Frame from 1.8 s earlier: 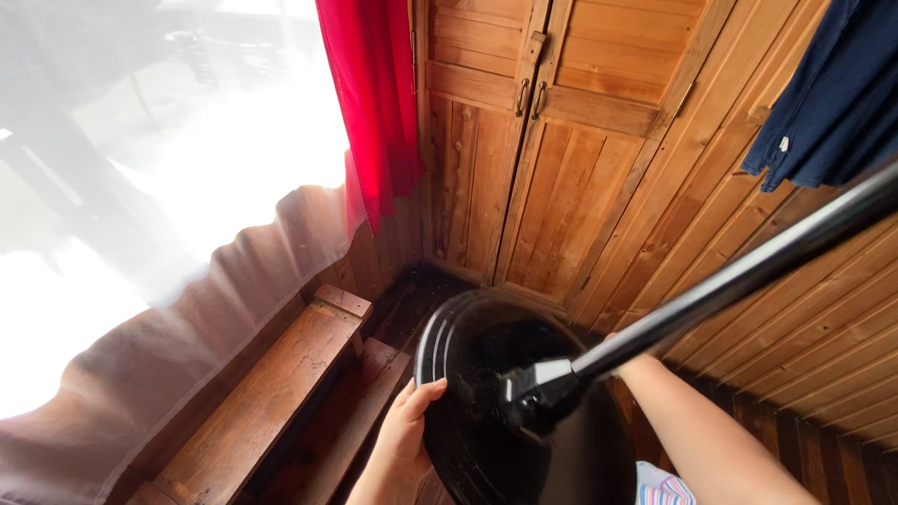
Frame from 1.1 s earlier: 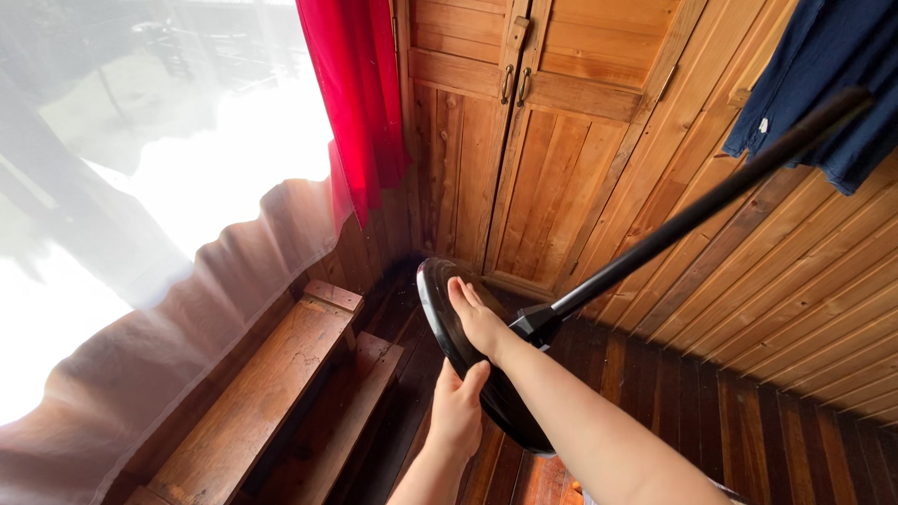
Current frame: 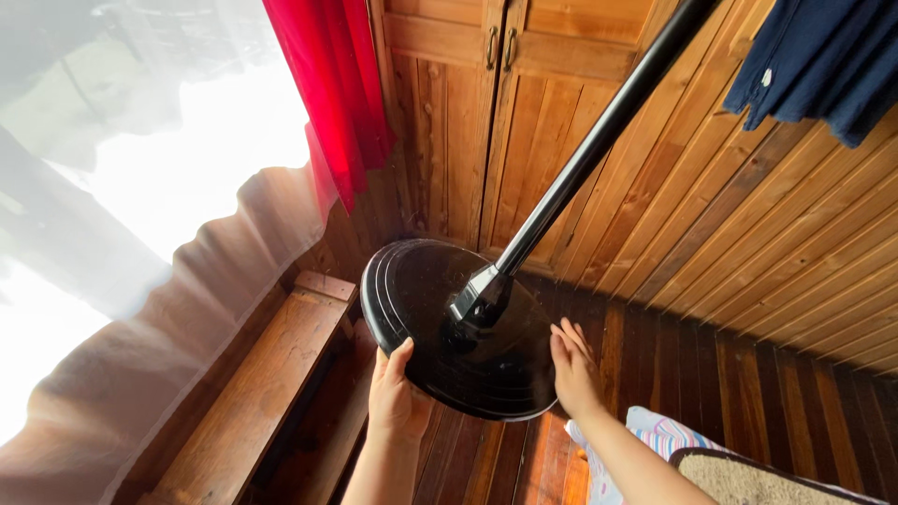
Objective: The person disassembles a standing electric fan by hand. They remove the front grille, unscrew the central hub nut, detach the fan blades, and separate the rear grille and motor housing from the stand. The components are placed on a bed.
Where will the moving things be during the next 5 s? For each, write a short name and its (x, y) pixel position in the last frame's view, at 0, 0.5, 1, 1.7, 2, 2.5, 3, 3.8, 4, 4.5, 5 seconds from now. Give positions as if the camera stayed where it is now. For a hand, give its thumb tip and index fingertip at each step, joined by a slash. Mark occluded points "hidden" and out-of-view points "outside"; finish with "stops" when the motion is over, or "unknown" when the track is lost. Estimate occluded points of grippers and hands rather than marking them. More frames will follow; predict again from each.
round black fan base: (463, 330) (454, 298) (452, 286) (546, 379) (622, 456) (791, 489) outside outside (875, 459) outside (822, 490)
black fan pole: (606, 133) (619, 120) (710, 105) (789, 180) outside outside outside outside outside outside outside
left hand: (408, 339)/(405, 314) (401, 330)/(396, 302) (423, 319)/(418, 296) (467, 361)/(506, 358) (546, 427)/(583, 432) outside outside outside (787, 454)/(818, 445) (732, 500)/(752, 492) (721, 478)/(736, 458)
right hand: (553, 331)/(559, 314) (580, 346)/(589, 318) (523, 342)/(536, 306) (627, 249)/(641, 268) (754, 342)/(768, 362) outside outside outside outside outside outside

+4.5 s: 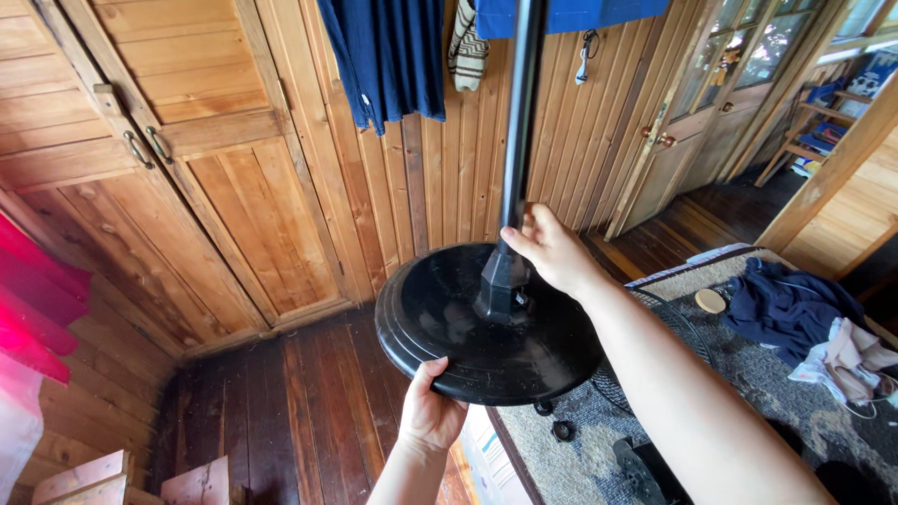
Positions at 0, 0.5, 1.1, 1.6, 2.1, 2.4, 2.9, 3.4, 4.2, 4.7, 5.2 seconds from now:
round black fan base: (491, 323) (476, 316) (452, 313) (449, 313) (460, 312) (463, 317) (491, 333) (494, 342) (528, 359) (474, 368) (438, 370)
black fan pole: (522, 123) (474, 118) (472, 119) (468, 117) (473, 119) (478, 119) (525, 127) (587, 140) (596, 154) (617, 149) (618, 277)
left hand: (442, 359)/(457, 346) (429, 352)/(438, 334) (421, 354)/(428, 336) (416, 356)/(424, 335) (418, 352)/(425, 334) (415, 355)/(424, 336) (426, 355)/(444, 343) (447, 358)/(456, 343) (447, 361)/(465, 355) (430, 377)/(441, 360) (383, 397)/(396, 382)
right hand: (505, 230)/(517, 222) (492, 284)/(513, 299) (488, 275)/(485, 298) (476, 291)/(498, 282) (481, 285)/(500, 296) (491, 275)/(518, 276) (491, 214)/(501, 216) (533, 216)/(545, 212) (562, 196)/(568, 194) (582, 161)/(593, 164) (640, 376)/(645, 366)

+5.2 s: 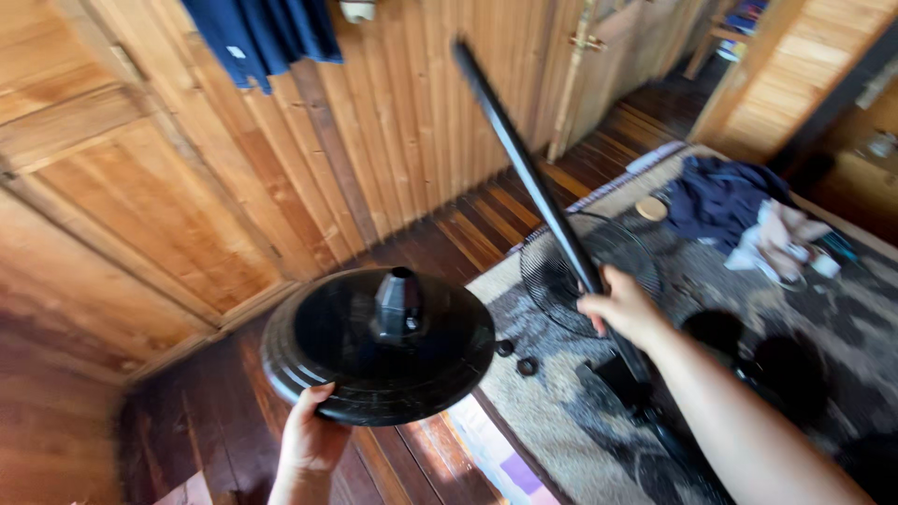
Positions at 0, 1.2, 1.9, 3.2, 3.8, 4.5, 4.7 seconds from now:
round black fan base: (379, 345) (667, 471) outside outside stops
black fan pole: (547, 208) outside outside outside stops
left hand: (325, 387)/(337, 367) (578, 494)/(571, 455) outside outside outside outside outside
right hand: (581, 303)/(585, 292) outside outside outside outside outside outside

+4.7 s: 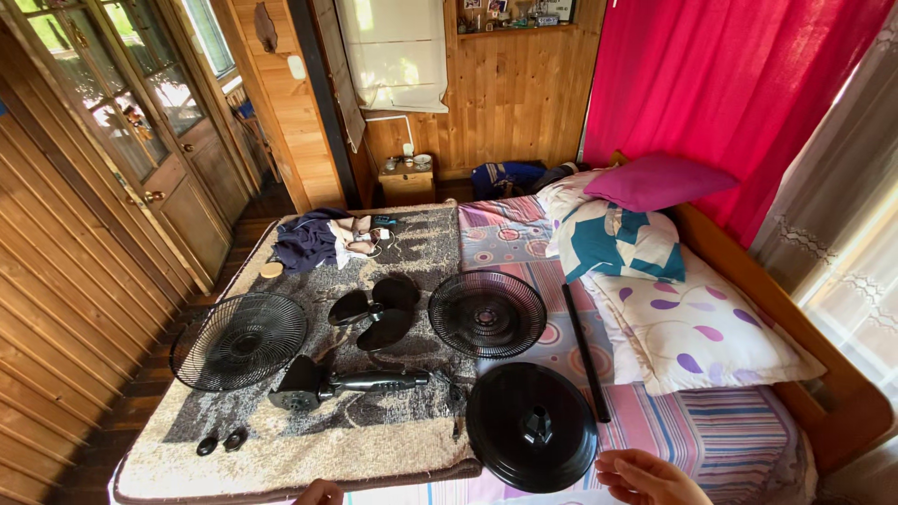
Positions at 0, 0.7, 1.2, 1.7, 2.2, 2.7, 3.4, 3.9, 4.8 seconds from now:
left hand: (343, 483)/(340, 483) (483, 434)/(461, 365) (238, 451)/(179, 415) (99, 443)/(28, 421) (91, 460)/(24, 440) (128, 459)/(80, 440) (311, 413)/(270, 375) (453, 400)/(417, 353) (549, 311)/(536, 285)
right hand: (623, 459)/(605, 457) (661, 374)/(709, 351) (457, 410)/(492, 357) (321, 401)/(347, 347) (263, 427)/(280, 378) (315, 440)/(315, 417) (513, 456)/(515, 433) (675, 497)/(673, 470) (692, 414)/(690, 403)

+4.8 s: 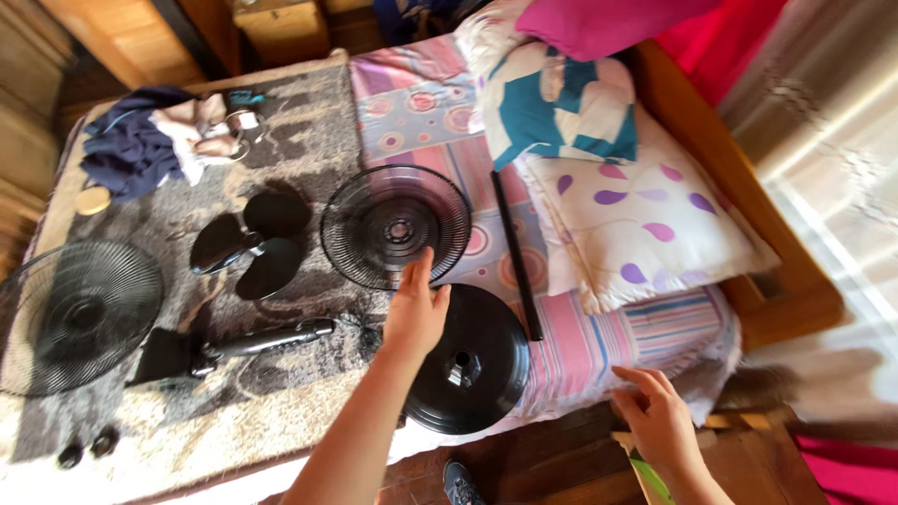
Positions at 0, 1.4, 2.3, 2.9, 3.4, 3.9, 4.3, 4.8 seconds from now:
round black fan base: (462, 359) (465, 358) outside outside outside outside outside outside
left hand: (447, 288)/(427, 251) outside outside outside outside outside outside outside
right hand: (619, 392)/(617, 374) (475, 376)/(452, 343) outside outside outside outside outside (188, 501)/(227, 501)

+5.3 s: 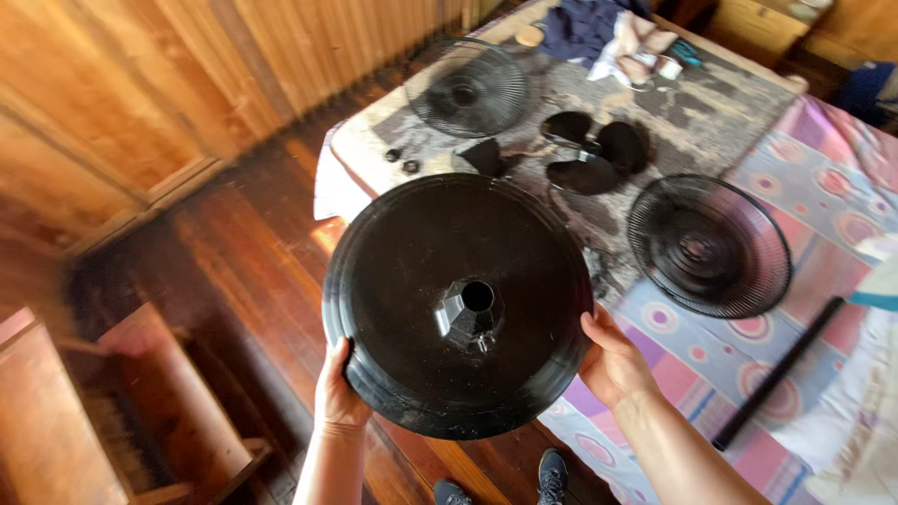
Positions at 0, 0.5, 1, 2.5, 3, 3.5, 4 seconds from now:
round black fan base: (457, 306) (598, 293) (592, 259) (308, 243) (315, 170) (368, 88) (439, 36)
left hand: (342, 341)/(360, 320) (462, 307)/(483, 303) (446, 296)/(450, 278) (232, 297)/(224, 274) (233, 196)/(229, 177) (300, 96)/(299, 86) (391, 30)/(394, 26)
right hand: (586, 311)/(579, 298) (728, 337)/(712, 290) (734, 334)/(722, 288) (451, 303)/(450, 298) (518, 205)/(502, 221) (534, 165)/(531, 169) (545, 142)/(544, 152)

